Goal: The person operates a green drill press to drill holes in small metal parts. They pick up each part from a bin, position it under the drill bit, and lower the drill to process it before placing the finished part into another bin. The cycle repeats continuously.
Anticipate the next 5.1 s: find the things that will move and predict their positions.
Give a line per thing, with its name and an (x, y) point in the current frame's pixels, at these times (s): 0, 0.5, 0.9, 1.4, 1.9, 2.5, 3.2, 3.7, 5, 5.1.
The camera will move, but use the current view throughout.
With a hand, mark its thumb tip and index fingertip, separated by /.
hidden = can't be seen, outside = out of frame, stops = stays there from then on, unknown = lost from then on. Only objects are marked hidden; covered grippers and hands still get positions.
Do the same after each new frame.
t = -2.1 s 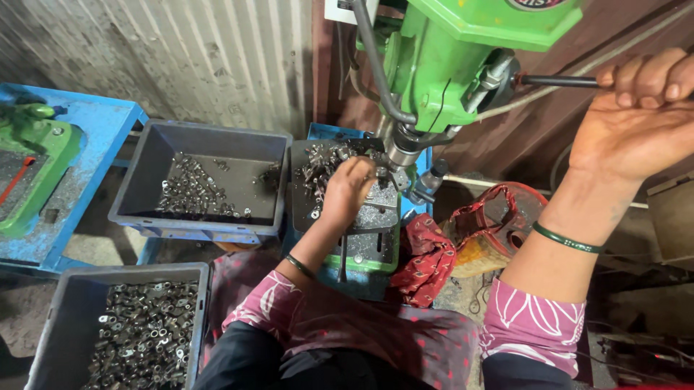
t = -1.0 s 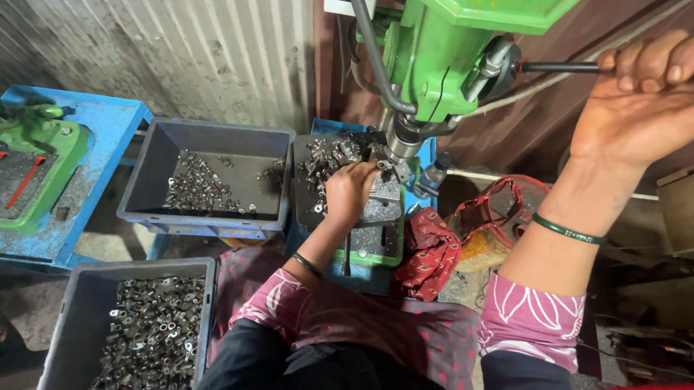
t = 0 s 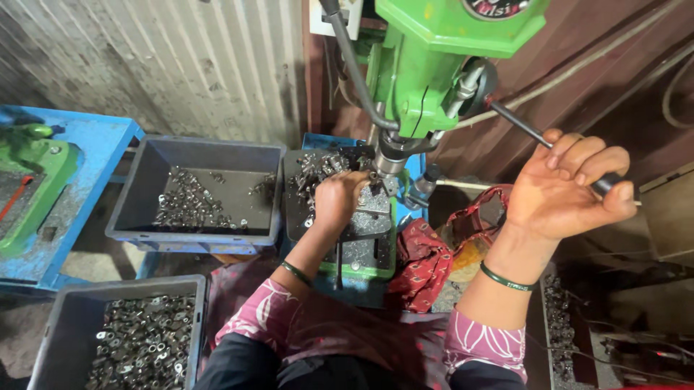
black drill press feed lever: (550, 145) (576, 58) (573, 61) (576, 83) (550, 146) (577, 72) (583, 77) (579, 80) (548, 148) (550, 152)
small metal lug: hidden hidden hidden hidden hidden hidden hidden (357, 190) (373, 182) (374, 187)
left hand: (368, 182)/(366, 175) (365, 176)/(359, 180) (361, 188)/(359, 179) (368, 190)/(366, 173) (363, 205)/(365, 171) (328, 175)/(324, 170) (328, 212)/(329, 188) (354, 198)/(346, 182) (363, 180)/(345, 155) (350, 178)/(336, 157)
right hand: (637, 184)/(581, 185) outside/(647, 73) outside/(644, 65) outside/(636, 107) (643, 196)/(581, 190) outside/(633, 99) (684, 80)/(624, 108) (690, 86)/(627, 113) (645, 197)/(581, 193) (646, 199)/(581, 194)

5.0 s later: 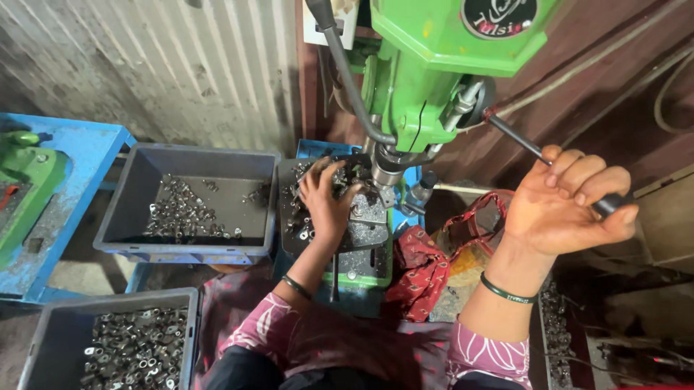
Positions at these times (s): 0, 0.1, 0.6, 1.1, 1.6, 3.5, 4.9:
black drill press feed lever: (545, 158) (548, 162) (581, 72) (578, 81) (575, 96) (582, 72) (579, 75)
left hand: (359, 187)/(341, 163) (346, 186)/(332, 165) (358, 175)/(350, 183) (363, 192)/(359, 184) (370, 194)/(366, 185) (312, 191)/(302, 182) (376, 194)/(369, 186)
right hand: (644, 210)/(580, 204) (645, 211)/(580, 205) outside/(647, 80) outside/(639, 99) (693, 115)/(629, 129) (660, 63)/(645, 63) outside/(645, 90)

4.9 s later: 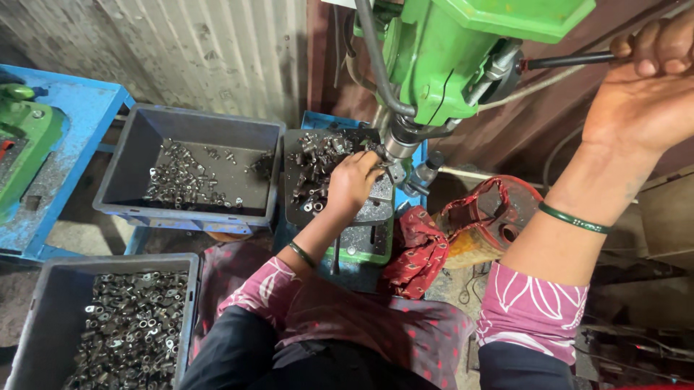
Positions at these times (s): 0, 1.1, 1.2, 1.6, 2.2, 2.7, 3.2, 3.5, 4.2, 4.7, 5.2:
black drill press feed lever: (605, 57) (611, 50) (611, 37) (608, 50) (578, 129) (578, 139) (619, 43) (584, 139) (579, 139) (614, 65) (616, 49)
left hand: (381, 171)/(375, 162) (357, 146)/(349, 149) (363, 147)/(354, 155) (360, 162)/(359, 156) (372, 166)/(372, 158) (373, 169)/(373, 160) (376, 168)/(376, 160) (377, 168)/(378, 160) (375, 168)/(376, 160) (369, 166)/(372, 158) (317, 146)/(301, 146)
right hand: outside/(673, 77) outside/(678, 61) outside/(680, 49) outside/(674, 70) outside/(631, 171) (680, 202)/(611, 190) outside/(687, 61) (692, 193)/(625, 190) (685, 198)/(617, 190) outside/(675, 100) outside/(682, 49)

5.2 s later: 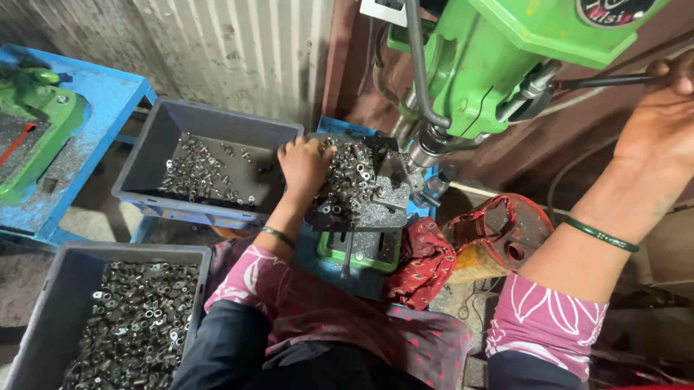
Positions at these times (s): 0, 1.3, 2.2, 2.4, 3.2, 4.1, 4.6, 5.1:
black drill press feed lever: (634, 79) (627, 82) (590, 163) (589, 164) (623, 93) (589, 166) (616, 133) (622, 99)
left hand: (333, 151)/(317, 150) (391, 182)/(384, 168) (387, 180)/(386, 172) (389, 179)/(387, 171) (384, 181)/(380, 173) (380, 192)/(387, 164) (386, 181)/(391, 168) (316, 160)/(318, 151)
right hand: outside outside/(691, 114) (691, 223)/(622, 212) (685, 226)/(619, 214) outside/(687, 128) (687, 229)/(620, 212) outside/(662, 179) outside/(679, 125)

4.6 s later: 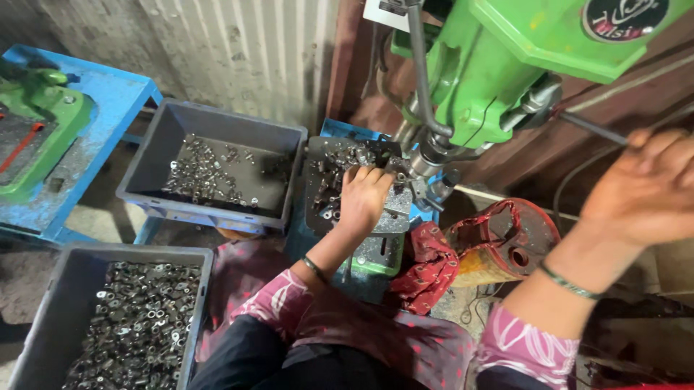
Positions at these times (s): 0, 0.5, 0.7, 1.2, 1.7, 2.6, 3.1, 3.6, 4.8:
black drill press feed lever: (625, 141) (631, 105) (628, 104) (624, 114) (622, 120) (592, 175) (626, 120) (629, 118) (627, 143)
small metal lug: hidden hidden hidden (333, 187) (390, 186) (396, 179) stops
left hand: (389, 185)/(394, 172) (320, 163)/(321, 154) (318, 171)/(324, 165) (343, 193)/(334, 180) (394, 196)/(385, 185) (391, 183)/(388, 174) (391, 181)/(389, 173) (389, 177)/(388, 172) (390, 173)/(388, 175)
right hand: outside/(671, 189) outside/(690, 133) outside/(685, 143) outside/(681, 151) outside/(681, 158) (682, 235)/(617, 222) outside/(677, 150) outside/(674, 150) outside/(666, 187)

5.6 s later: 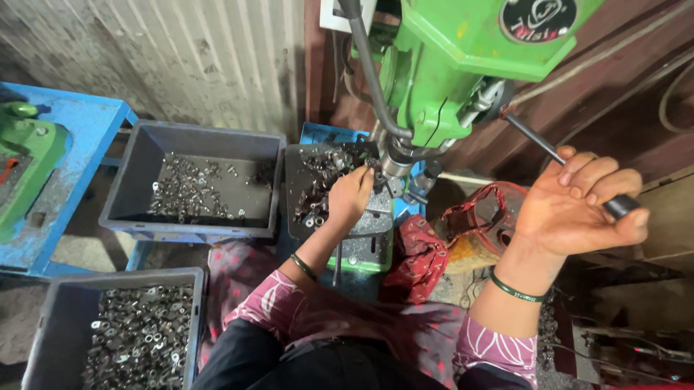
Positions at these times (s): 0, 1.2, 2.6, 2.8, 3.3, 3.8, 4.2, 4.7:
black drill press feed lever: (562, 161) (598, 84) (591, 87) (592, 91) (564, 165) (578, 156) (603, 92) (599, 88)
left hand: (372, 171)/(370, 174) (312, 182)/(310, 179) (371, 189)/(366, 179) (375, 188)/(370, 178) (370, 189)/(371, 174) (371, 188)/(373, 177) (278, 171)/(273, 161) (283, 181)/(274, 168)
right hand: (657, 210)/(594, 204) (685, 86)/(648, 111) outside/(651, 111) outside/(648, 120) (654, 221)/(595, 208) (673, 208)/(614, 196) (682, 93)/(658, 120) (674, 93)/(652, 120)

